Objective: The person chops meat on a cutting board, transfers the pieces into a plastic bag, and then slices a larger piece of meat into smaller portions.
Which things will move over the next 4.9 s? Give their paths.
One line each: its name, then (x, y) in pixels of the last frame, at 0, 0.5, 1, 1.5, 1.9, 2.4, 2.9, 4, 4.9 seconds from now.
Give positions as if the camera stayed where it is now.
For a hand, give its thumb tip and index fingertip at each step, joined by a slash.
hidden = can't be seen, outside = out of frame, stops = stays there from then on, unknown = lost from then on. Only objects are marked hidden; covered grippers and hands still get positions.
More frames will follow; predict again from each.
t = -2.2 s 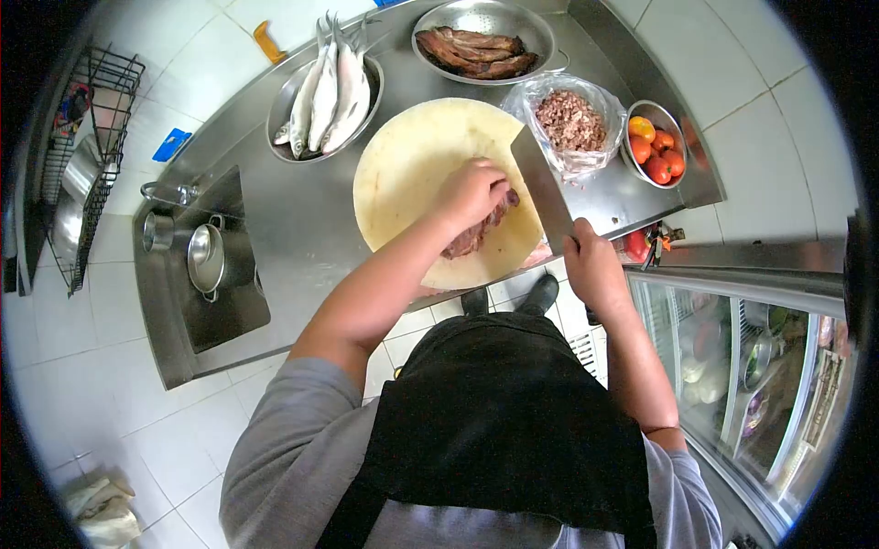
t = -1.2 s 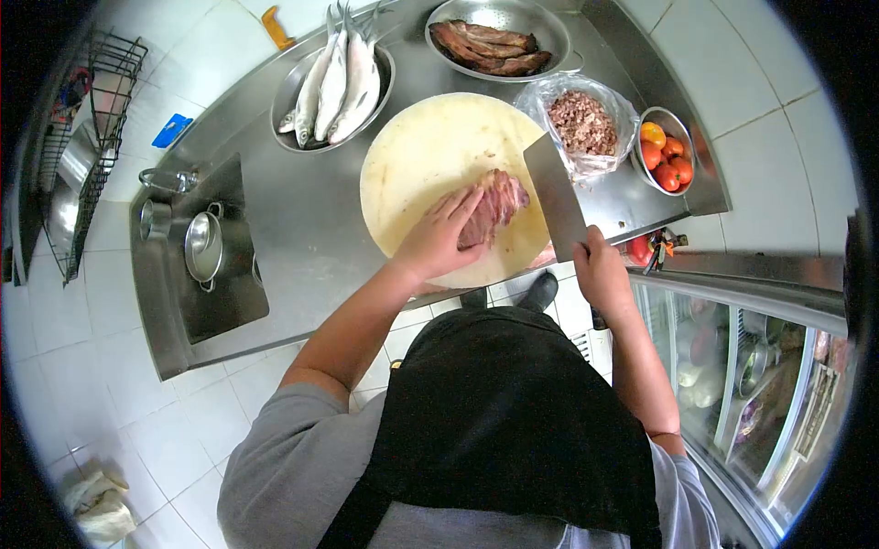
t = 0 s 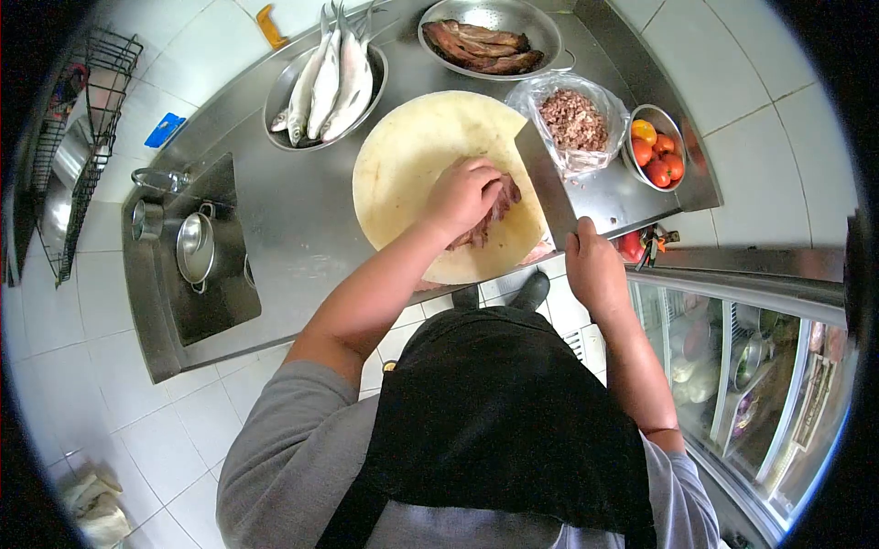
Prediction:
steel cleaver: (547, 188) (528, 194) (525, 199) (522, 192) (520, 196) (512, 191) (514, 195) (511, 196) (498, 188)
left hand: (499, 185)/(499, 175) (502, 180)/(501, 173) (498, 185)/(498, 173) (499, 182)/(493, 174) (490, 184)/(489, 175) (487, 184)/(487, 176) (487, 182)/(487, 173) (480, 189)/(481, 177) (481, 187)/(479, 177)
right hand: (571, 238)/(582, 233) (570, 260)/(554, 194) (564, 264)/(548, 202) (564, 252)/(548, 189) (556, 258)/(545, 197) (547, 254)/(535, 193) (546, 254)/(538, 195) (557, 264)/(538, 200) (538, 253)/(524, 188)

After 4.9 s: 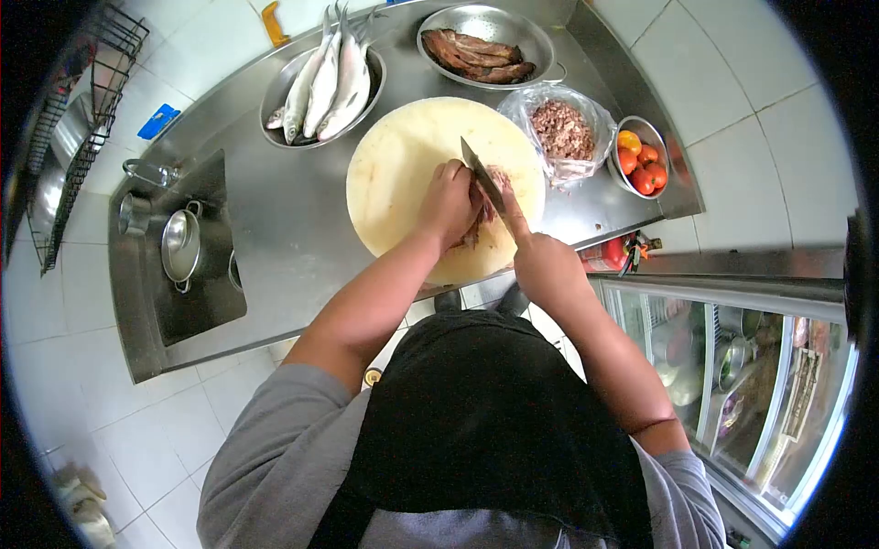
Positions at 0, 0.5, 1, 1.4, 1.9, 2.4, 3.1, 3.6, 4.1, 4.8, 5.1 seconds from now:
steel cleaver: (492, 189) (489, 193) (515, 200) (513, 196) (492, 197) (488, 197) (495, 203) (493, 208) (488, 201) (491, 210) (494, 210)
left hand: (474, 189)/(472, 180) (469, 186)/(468, 174) (457, 171)/(458, 163) (460, 179)/(464, 169) (471, 195)/(465, 183) (468, 194)/(463, 184) (464, 194)/(461, 188) (467, 196)/(463, 189) (465, 199)/(462, 187) (465, 196)/(461, 191) (455, 191)/(451, 186)
right hand: (529, 253)/(516, 189) (527, 254)/(514, 198) (552, 265)/(542, 201) (552, 259)/(543, 195) (541, 262)/(521, 202) (527, 258)/(513, 202) (539, 262)/(524, 204) (532, 275)/(519, 220) (531, 264)/(516, 203) (530, 274)/(520, 218) (536, 268)/(526, 214)

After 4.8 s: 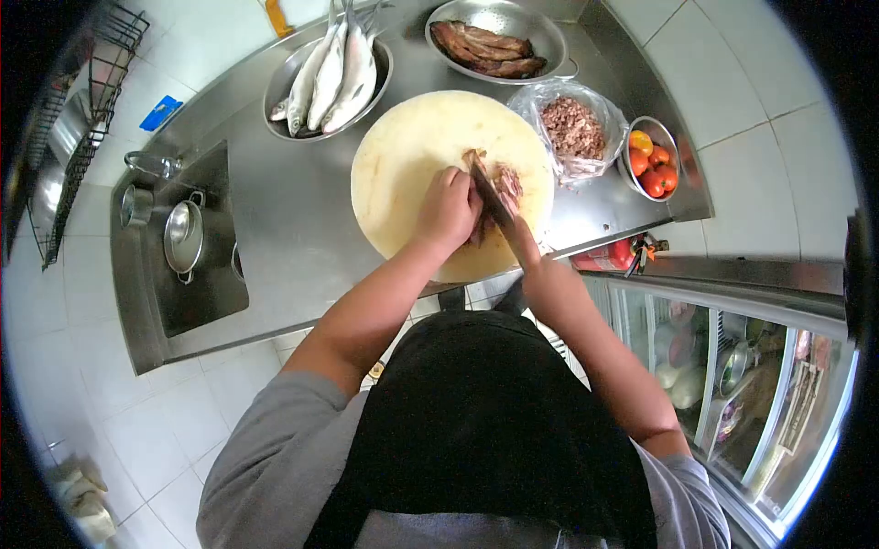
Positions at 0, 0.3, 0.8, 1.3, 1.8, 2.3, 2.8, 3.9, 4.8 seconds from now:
steel cleaver: (499, 209) (502, 209) (491, 204) (487, 201) (497, 200) (482, 206) (486, 202) (482, 197) (492, 217)
right hand: (537, 275)/(528, 218) (542, 270)/(534, 215) (541, 278)/(522, 216) (529, 271)/(516, 210) (541, 266)/(527, 203) (530, 270)/(509, 213) (530, 266)/(516, 207) (525, 262)/(511, 204) (535, 282)/(522, 223)

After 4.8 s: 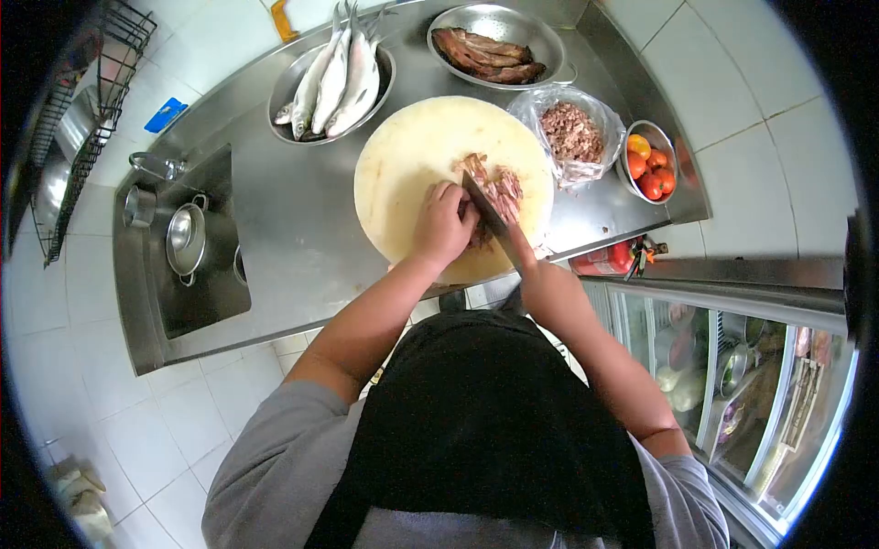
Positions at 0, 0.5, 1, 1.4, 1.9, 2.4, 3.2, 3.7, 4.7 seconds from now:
steel cleaver: (493, 218) (483, 215) (481, 218) (470, 203) (467, 192) (471, 203) (479, 221) (465, 207) (485, 234)
left hand: (468, 209)/(462, 200) (457, 213)/(456, 199) (459, 212)/(455, 202) (460, 214)/(457, 201) (460, 215)/(457, 202) (459, 217)/(453, 205) (456, 219)/(451, 209) stops
right hand: (535, 282)/(522, 225) (534, 287)/(512, 224) (529, 286)/(513, 231) (518, 267)/(499, 206) (512, 238)/(499, 187) (523, 268)/(506, 207) (532, 284)/(513, 225) (513, 263)/(497, 209) (536, 292)/(521, 235)

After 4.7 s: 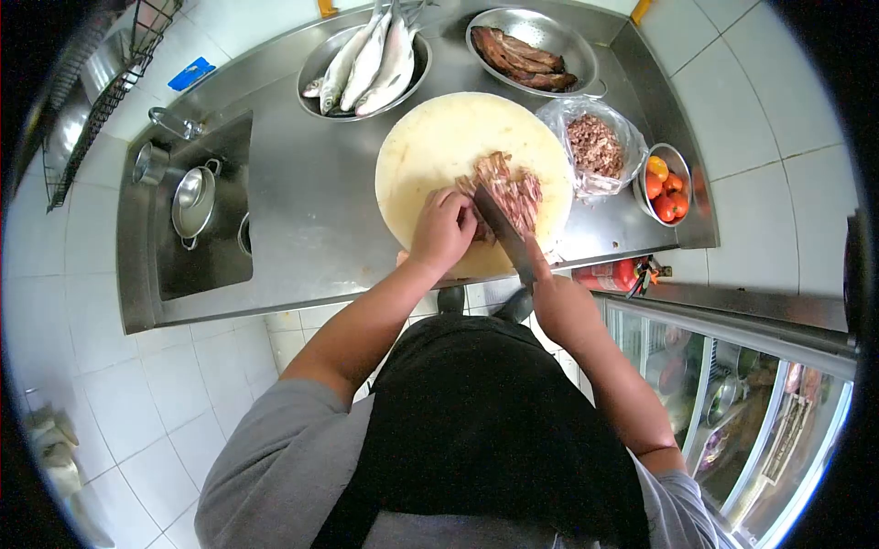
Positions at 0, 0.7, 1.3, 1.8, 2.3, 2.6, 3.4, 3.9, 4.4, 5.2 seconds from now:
steel cleaver: (503, 231) (487, 225) (478, 209) (476, 202) (514, 165) (554, 175) (482, 221) (487, 228) (485, 232) (488, 238)
left hand: (470, 213)/(466, 205) (460, 218)/(459, 204) (467, 220)/(462, 207) (464, 219)/(461, 207) (485, 234)/(485, 228) (445, 175)/(450, 158) (460, 228)/(455, 213) stops
right hand: (546, 295)/(538, 236) (538, 293)/(516, 236) (529, 276)/(512, 213) (525, 255)/(512, 206) (541, 228)/(549, 176) (573, 235)/(592, 184) (536, 293)/(513, 233) (536, 294)/(521, 237) (535, 299)/(516, 241) (539, 302)/(521, 243)

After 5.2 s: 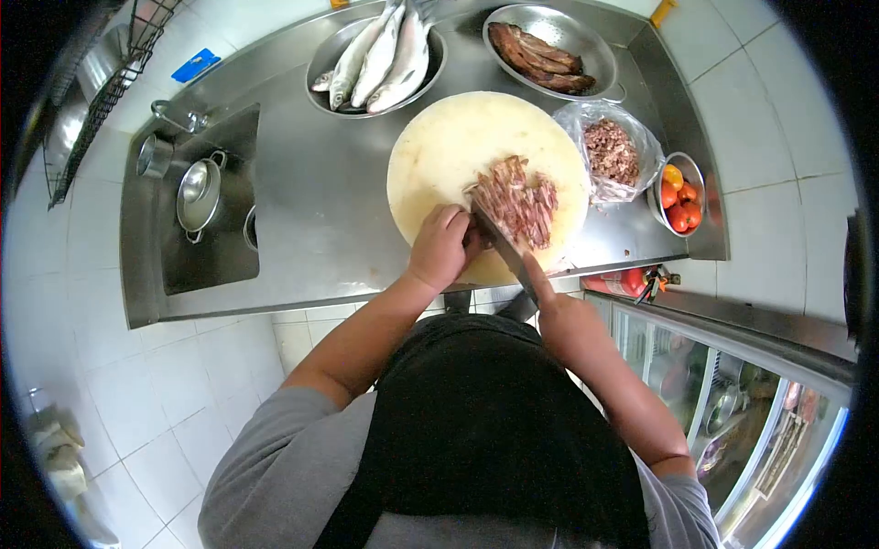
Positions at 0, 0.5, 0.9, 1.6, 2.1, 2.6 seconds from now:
steel cleaver: (503, 247) (502, 247) (476, 226) (482, 236) (487, 242) (478, 238)
left hand: (474, 237)/(468, 221) (471, 238)/(468, 228) (469, 239)/(465, 228) (469, 242)/(460, 232) stops
right hand: (551, 313)/(536, 254) (547, 311)/(537, 254) (526, 296)/(511, 237) (535, 308)/(518, 248) (545, 313)/(527, 252) (532, 301)/(512, 251)

